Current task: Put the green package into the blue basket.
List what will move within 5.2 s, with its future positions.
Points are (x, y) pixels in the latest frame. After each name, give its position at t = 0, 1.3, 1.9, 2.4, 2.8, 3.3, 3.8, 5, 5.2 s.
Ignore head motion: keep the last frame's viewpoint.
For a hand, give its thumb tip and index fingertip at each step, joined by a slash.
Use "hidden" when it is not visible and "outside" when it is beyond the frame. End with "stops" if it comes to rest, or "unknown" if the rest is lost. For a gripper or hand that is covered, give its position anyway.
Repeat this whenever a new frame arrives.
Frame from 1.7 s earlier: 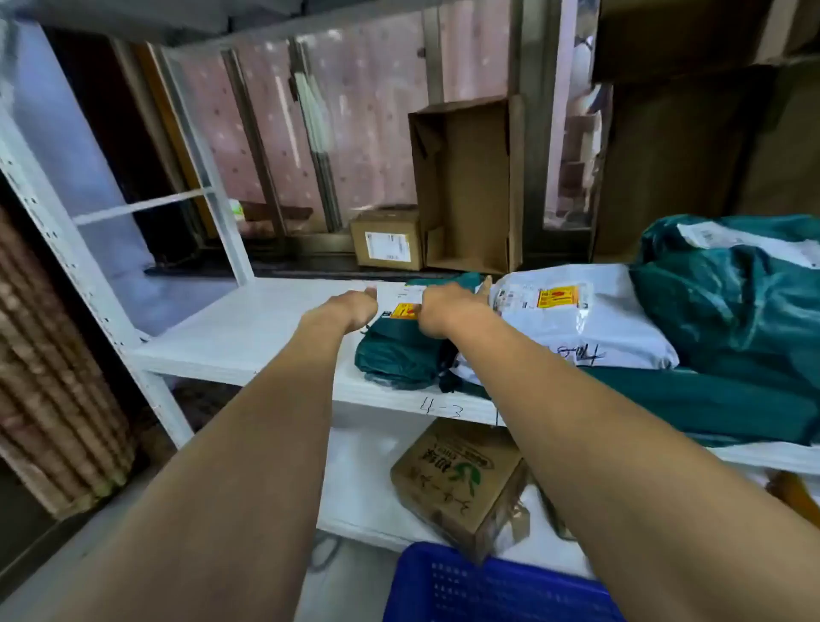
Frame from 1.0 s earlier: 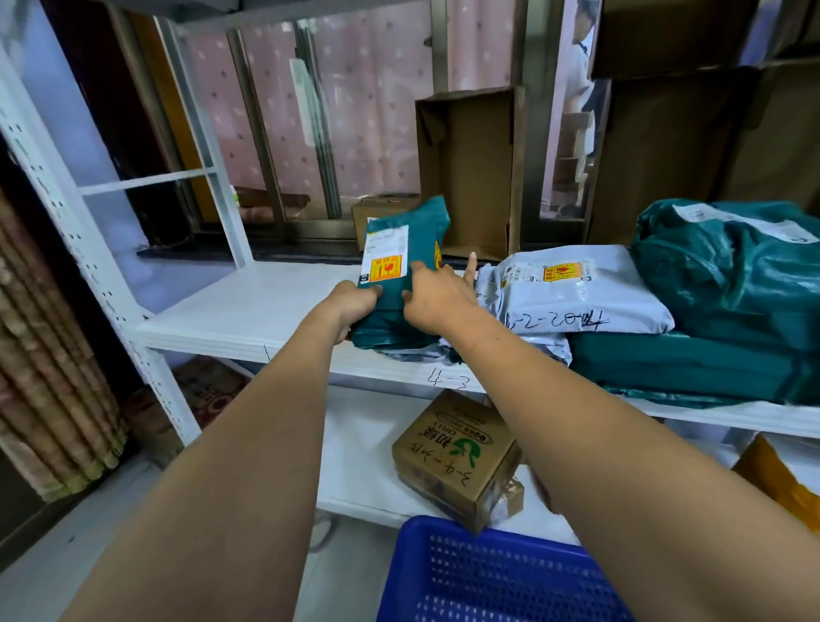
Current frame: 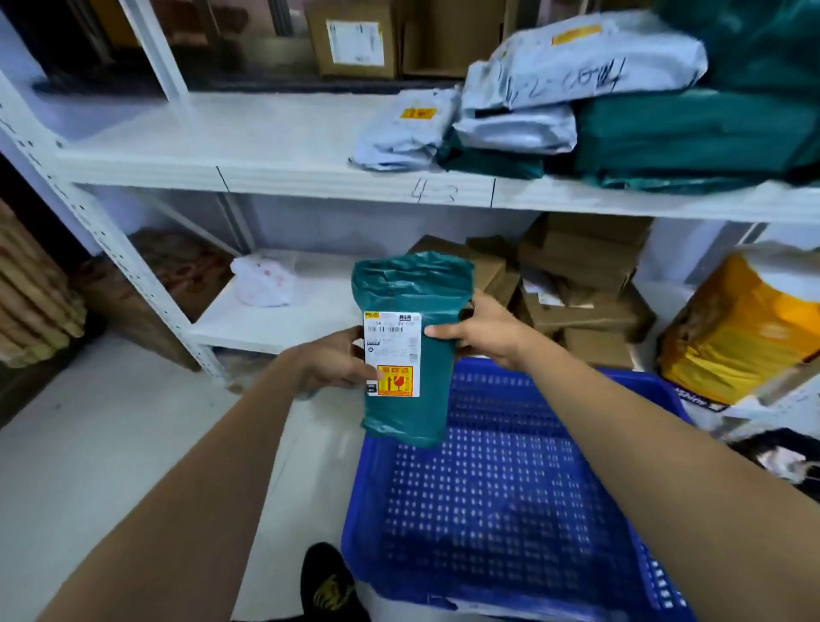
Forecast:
small green plastic mailer package: (409, 346) (449, 430) (448, 430) (447, 430) (446, 431) (449, 428) (437, 429) (511, 439) (515, 446)
left hand: (380, 381)/(384, 344) (444, 418)/(442, 406) (441, 428)/(437, 411) (428, 409)/(432, 418) (419, 401)/(426, 422) (415, 404)/(426, 417) (416, 395)/(425, 416) (510, 414)/(495, 417) (513, 419)/(511, 414)
right hand: (425, 335)/(435, 304) (470, 446)/(453, 439) (442, 409)/(443, 411) (475, 404)/(463, 423) (479, 406)/(465, 422) (494, 406)/(481, 424) (441, 400)/(447, 420) (525, 410)/(529, 420) (530, 408)/(529, 419)

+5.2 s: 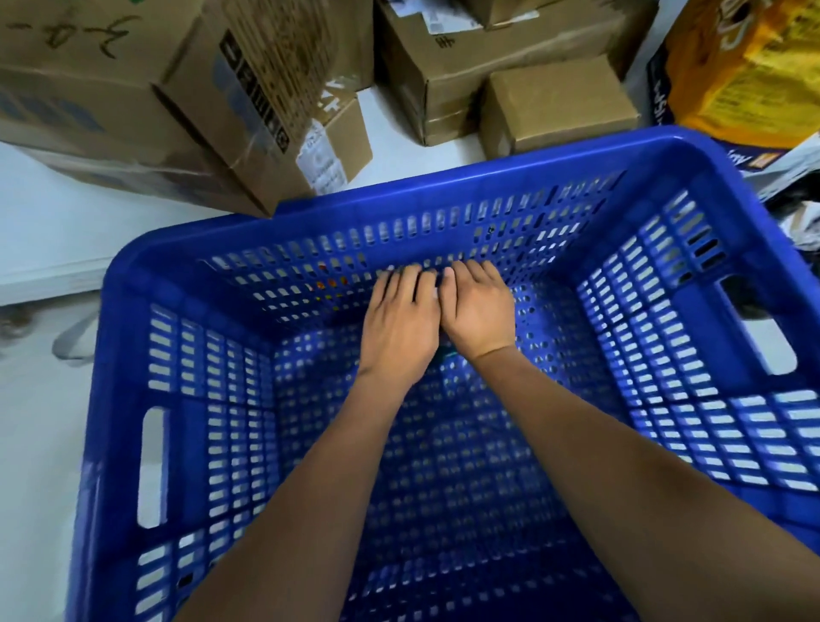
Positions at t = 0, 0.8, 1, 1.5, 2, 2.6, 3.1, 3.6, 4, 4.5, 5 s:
small green plastic mailer package: (443, 339) (437, 310) (438, 312) (437, 315) (425, 316) (432, 319) (435, 328) (423, 369) (417, 372) (437, 367) (423, 375)
left hand: (427, 295)/(423, 285) (398, 273)/(409, 295) (395, 265)/(405, 299) (405, 263)/(405, 298) (378, 274)/(388, 276) (384, 281)/(409, 300) (406, 292)/(432, 328) (411, 405)/(428, 399) (393, 427)/(383, 378) (429, 344)/(419, 329) (395, 344)/(398, 350)
right hand: (454, 266)/(456, 282) (479, 261)/(465, 288) (480, 263)/(467, 293) (472, 233)/(469, 252) (453, 263)/(452, 284) (462, 263)/(440, 288) (483, 298)/(441, 331) (472, 313)/(468, 350) (435, 376)/(438, 335) (434, 379)/(428, 340) (399, 315)/(412, 363)

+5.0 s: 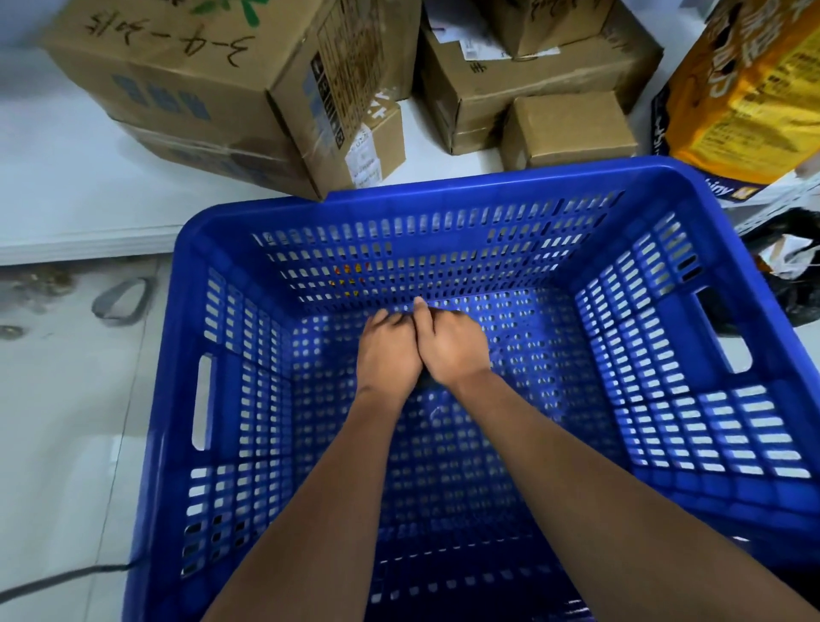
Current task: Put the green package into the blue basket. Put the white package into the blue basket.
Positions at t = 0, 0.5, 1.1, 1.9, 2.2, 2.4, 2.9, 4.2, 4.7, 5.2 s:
small green plastic mailer package: (433, 353) (420, 359) (420, 358) (412, 381) (339, 348) (331, 348) (346, 342) (345, 335) (345, 335) (318, 345)
left hand: (412, 324)/(413, 330) (402, 324)/(403, 336) (381, 336)/(404, 353) (385, 365)/(407, 377) (344, 366)/(367, 365) unknown
right hand: (418, 298)/(425, 342) (438, 312)/(438, 321) (445, 323)/(439, 358) (449, 353)/(441, 380) (424, 351)/(432, 337) (380, 342)/(381, 338) (379, 320)/(388, 324) (402, 399)/(408, 337) (411, 377)/(402, 340) (407, 292)/(405, 307)

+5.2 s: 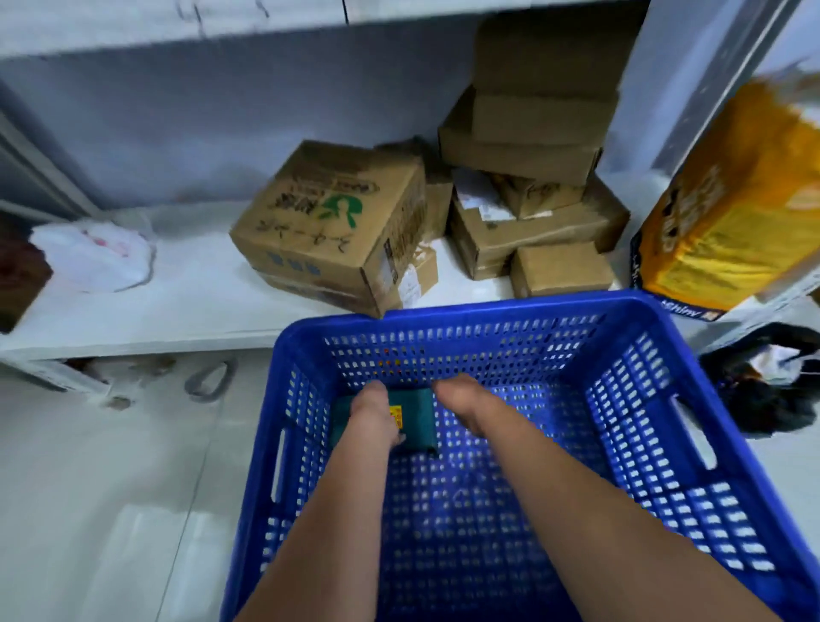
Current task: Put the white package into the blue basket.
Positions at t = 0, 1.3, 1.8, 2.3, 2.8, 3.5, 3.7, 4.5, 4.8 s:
small white plastic mailer package: hidden outside outside outside (280, 327) (424, 453) (431, 462) (435, 474) (436, 476)
left hand: (377, 387)/(387, 397) outside outside (17, 39)/(81, 70) (241, 364)/(266, 323) (412, 456)/(404, 421) (426, 450)/(412, 420) (426, 449)/(422, 444) (423, 439)/(422, 443)
right hand: (438, 390)/(436, 401) outside outside outside (266, 297)/(275, 263) (442, 448)/(441, 410) (449, 456)/(437, 418) (444, 439)/(438, 432) (445, 437)/(450, 443)

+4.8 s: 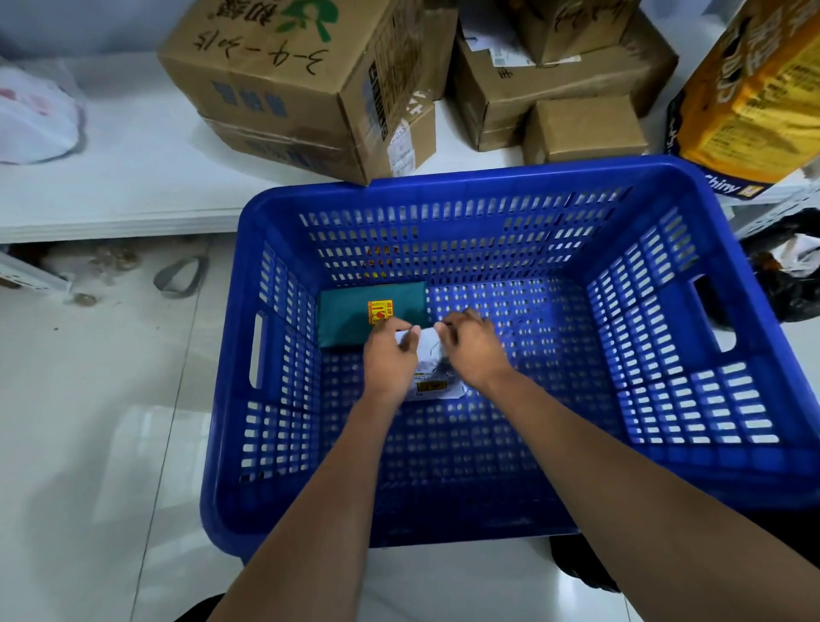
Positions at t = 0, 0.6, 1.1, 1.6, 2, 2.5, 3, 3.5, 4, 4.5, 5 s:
small white plastic mailer package: (429, 364) (443, 361) (435, 372) (428, 376) (429, 374) (430, 375) (427, 377) (431, 395) (428, 371) (432, 378) (431, 387)
left hand: (416, 327)/(414, 331) (417, 316)/(416, 343) (414, 327)/(413, 353) (397, 345)/(409, 358) (390, 349)/(404, 360) (390, 360)/(401, 371) (365, 329)/(383, 371) (390, 349)/(398, 370) (397, 329)/(414, 336) (410, 350)/(408, 368) (405, 365)/(417, 381)
right hand: (439, 325)/(444, 332) (466, 306)/(453, 334) (437, 309)/(440, 337) (458, 333)/(448, 343) (461, 334)/(454, 362) (456, 350)/(442, 368) (470, 330)/(460, 340) (465, 329)/(459, 354) (471, 311)/(461, 332) (465, 331)/(458, 349) (459, 341)/(456, 365)

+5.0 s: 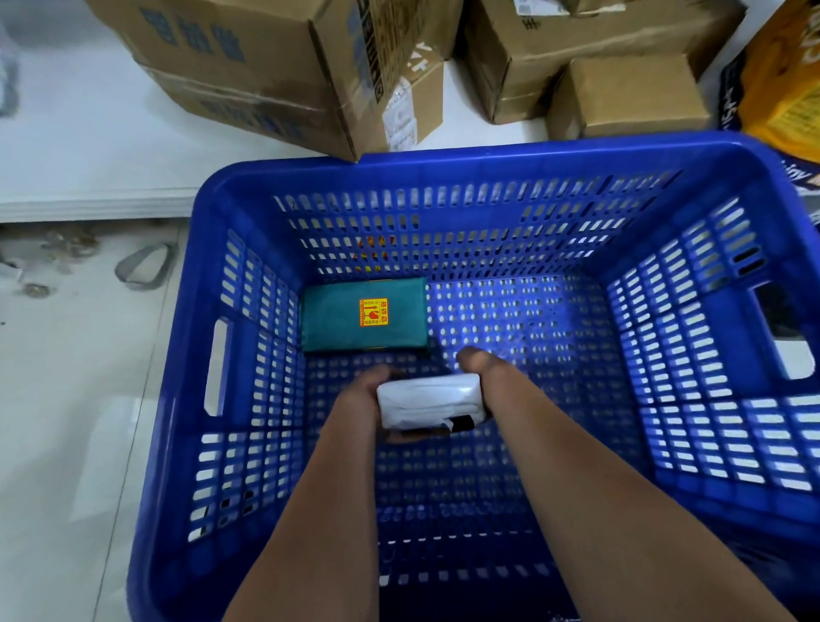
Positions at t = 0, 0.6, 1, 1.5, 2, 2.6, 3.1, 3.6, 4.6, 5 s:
small white plastic mailer package: (430, 403) (434, 419) (435, 378) (432, 386) (419, 385) (434, 384) (432, 385) (434, 386) (451, 336) (458, 317)
left hand: (401, 375)/(414, 395) (420, 380)/(413, 402) (425, 392)/(398, 356) (421, 356)/(405, 358) (386, 337)/(392, 362) (389, 357)/(400, 362) (397, 358)/(406, 382) (412, 363)/(429, 376) unknown
right hand: (464, 349)/(460, 377) (449, 384)/(450, 394) (462, 384)/(455, 335) (440, 328)/(459, 309) (422, 330)/(440, 359) (461, 323)/(455, 349) (473, 341)/(463, 380) (471, 341)/(459, 375) (507, 311)/(497, 324) (501, 305)/(487, 312)

